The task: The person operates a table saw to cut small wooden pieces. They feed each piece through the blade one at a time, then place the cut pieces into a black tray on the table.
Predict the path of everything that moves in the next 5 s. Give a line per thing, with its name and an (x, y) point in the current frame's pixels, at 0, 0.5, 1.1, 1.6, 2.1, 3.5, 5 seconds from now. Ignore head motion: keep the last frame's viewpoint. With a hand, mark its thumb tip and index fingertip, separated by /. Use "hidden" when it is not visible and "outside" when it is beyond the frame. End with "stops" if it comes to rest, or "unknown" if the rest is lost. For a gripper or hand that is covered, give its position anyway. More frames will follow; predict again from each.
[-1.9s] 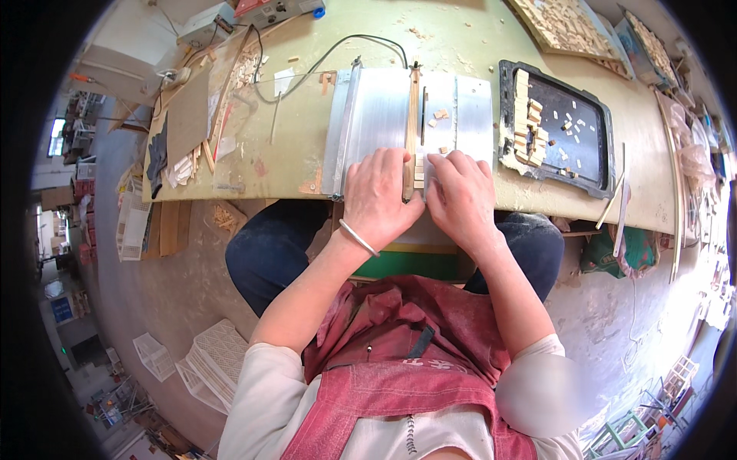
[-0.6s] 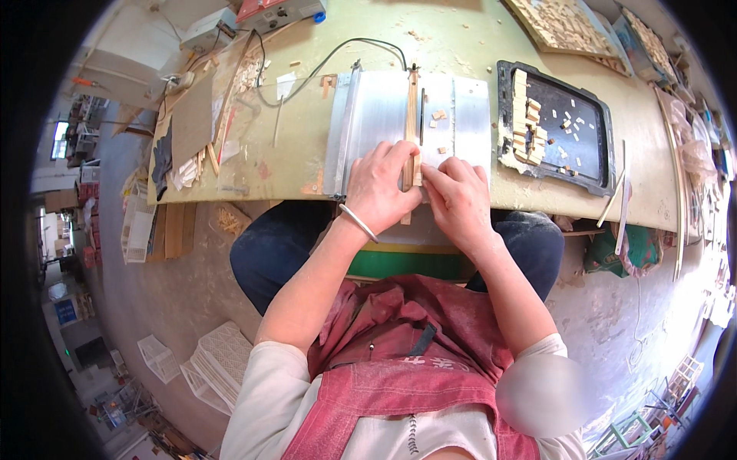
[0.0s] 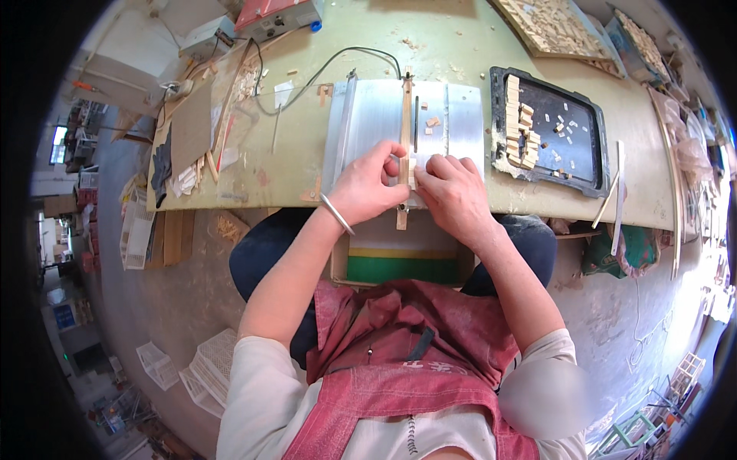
thin wooden push stick: (606, 200) (606, 200) (606, 200) (606, 200) (607, 200) (456, 237) (485, 210)
row of small wooden blocks: (411, 172) (412, 165) (410, 162) (410, 160) (409, 162) (413, 150) (414, 124)
left hand: (404, 191)/(403, 158) (407, 182)/(407, 151) (407, 178)/(405, 148) (401, 175)/(400, 151) (405, 179)/(399, 152) (408, 169)/(404, 140) (411, 143)/(405, 118)
right hand: (426, 190)/(421, 178) (425, 181)/(418, 167) (426, 178)/(421, 164) (602, 217)/(604, 219) (604, 223)/(601, 221) (489, 299)/(487, 281) (508, 279)/(511, 257)

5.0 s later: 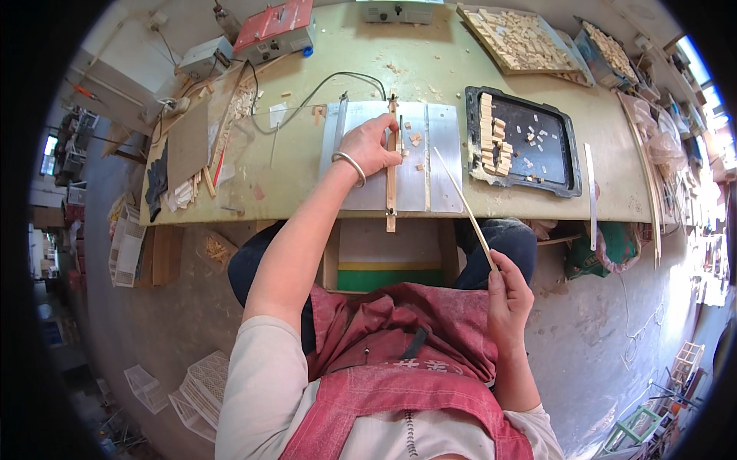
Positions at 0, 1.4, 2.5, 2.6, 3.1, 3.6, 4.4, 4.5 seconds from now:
thin wooden push stick: (464, 207) (574, 176) (563, 162) stops
left hand: (396, 158)/(390, 136) (395, 273)/(404, 257) (389, 287)/(397, 275) (389, 287)/(397, 275) (411, 278)/(422, 267) (385, 250)/(393, 239) (387, 218)/(384, 199) (387, 218)/(384, 199)
right hand: (491, 271)/(492, 251) (565, 215)/(571, 207) (525, 180)/(526, 179) (524, 181)/(526, 179) (415, 198)/(417, 190) (495, 191)/(498, 182) (543, 181)/(543, 179) (541, 182)/(541, 181)

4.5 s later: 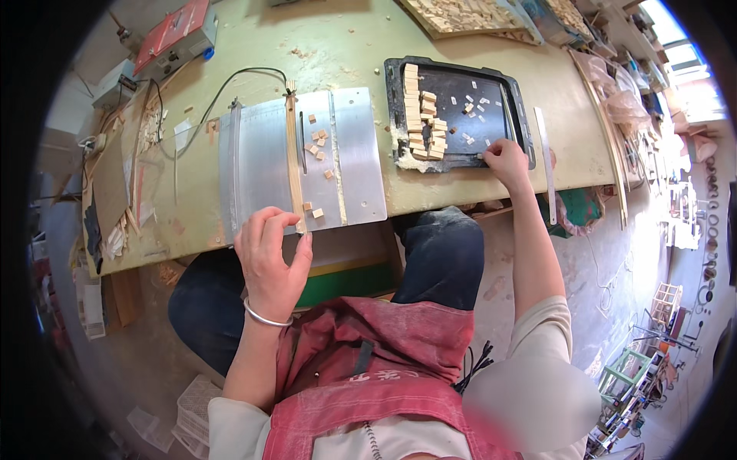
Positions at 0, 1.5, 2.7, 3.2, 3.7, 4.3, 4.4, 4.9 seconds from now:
row of small wooden blocks: (313, 210) (317, 201) (315, 197) (309, 195) (309, 205) stops
left hand: (302, 240)/(293, 220) (308, 208)/(306, 196) (307, 205)/(302, 193) (302, 203)/(301, 195) (307, 220)/(300, 208) (304, 217)/(299, 206) (303, 218)/(298, 205) (301, 224)/(293, 208)
right hand: (487, 156)/(488, 154) (329, 195)/(333, 187) (329, 191)/(329, 187) (325, 189)/(323, 187) (330, 214)/(331, 208) (433, 167)/(434, 164) (472, 151)/(471, 149) (458, 138)/(455, 131)

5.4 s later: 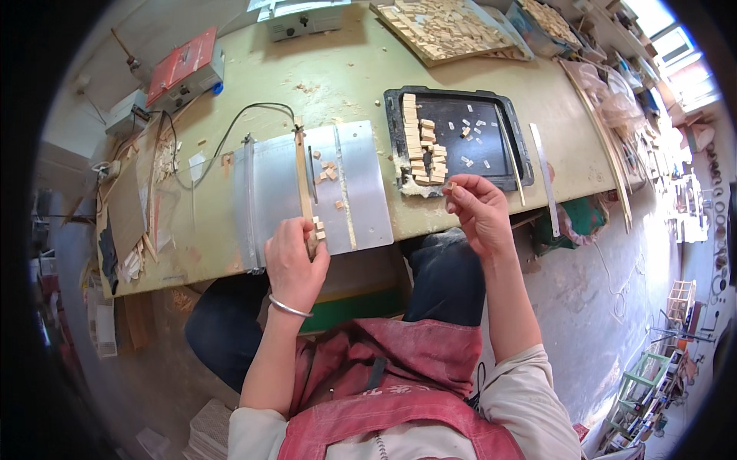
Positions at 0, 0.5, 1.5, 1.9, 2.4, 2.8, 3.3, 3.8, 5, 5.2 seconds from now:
small wooden block: (449, 187) (374, 236) hidden hidden hidden hidden hidden hidden hidden hidden
left hand: (318, 244)/(309, 230) (323, 251)/(309, 234) (324, 259)/(308, 240) (328, 258)/(312, 239) (329, 258)/(312, 240) (329, 256)/(313, 239) (332, 260)/(319, 244) (331, 265)/(325, 247) (324, 243)/(315, 239) (323, 243)/(312, 232)
right hand: (456, 189)/(452, 178) (376, 241)/(377, 237) (339, 251)/(340, 244) (345, 249)/(345, 243) (336, 245)/(337, 238) (335, 245)/(336, 239) (335, 250)/(333, 244) (338, 248)/(337, 241) (348, 237)/(343, 227) (342, 232)/(335, 220)

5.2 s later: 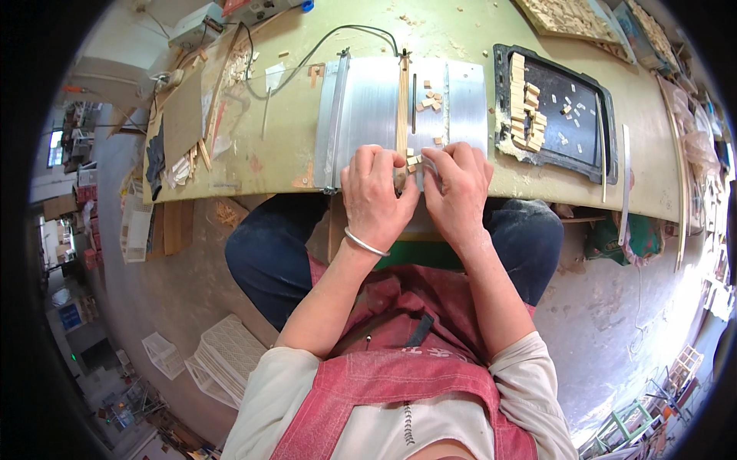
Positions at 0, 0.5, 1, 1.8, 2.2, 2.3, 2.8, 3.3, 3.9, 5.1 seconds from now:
row of small wooden blocks: (412, 160) (413, 155) (412, 158) (411, 162) (409, 160) (409, 161) (410, 159) (409, 160) (408, 154) (411, 140)
left hand: (407, 177)/(399, 163) (409, 173)/(408, 150) (409, 173)/(404, 148) (414, 174)/(410, 146) (411, 178)/(408, 147) (411, 180)/(407, 149) (405, 173)/(404, 148) (404, 173)/(402, 146) (406, 166)/(402, 144) (408, 154)/(403, 130)
right hand: (431, 170)/(428, 156) (429, 156)/(430, 148) (419, 159)/(421, 155) (422, 172)/(417, 158) (422, 174)/(414, 157) (423, 174)/(415, 156) (423, 177)/(417, 159) (423, 176)/(415, 158) (425, 166)/(415, 152) (447, 164)/(444, 146)

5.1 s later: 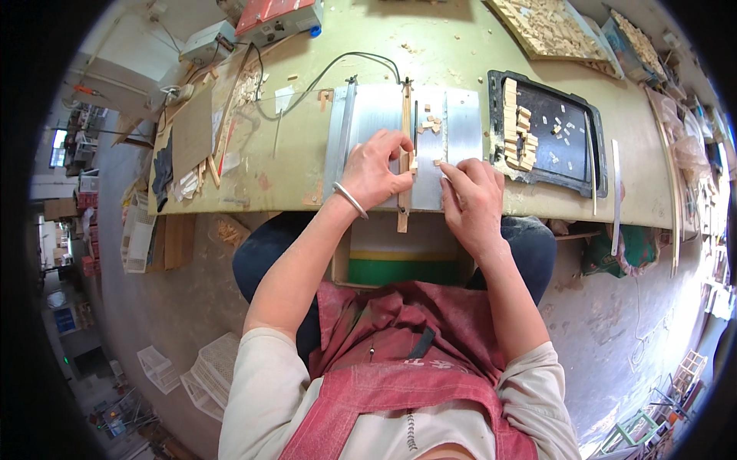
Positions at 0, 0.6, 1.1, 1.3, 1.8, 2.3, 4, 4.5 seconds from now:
row of small wooden blocks: (412, 162) (413, 147) (413, 141) (413, 139) (411, 169) (418, 211) hidden hidden
left hand: (409, 175)/(404, 153) (408, 160)/(405, 140) (407, 153)/(406, 133) (407, 150)/(406, 129) (407, 181)/(403, 159) (408, 205)/(410, 197) (410, 274)/(417, 264) (412, 274)/(418, 263)
right hand: (445, 184)/(442, 168) (482, 180)/(482, 164) (481, 181)/(480, 166) (481, 181)/(481, 167) (480, 181)/(479, 169) (527, 192)/(526, 178) (550, 135)/(548, 131) (528, 121)/(528, 115)

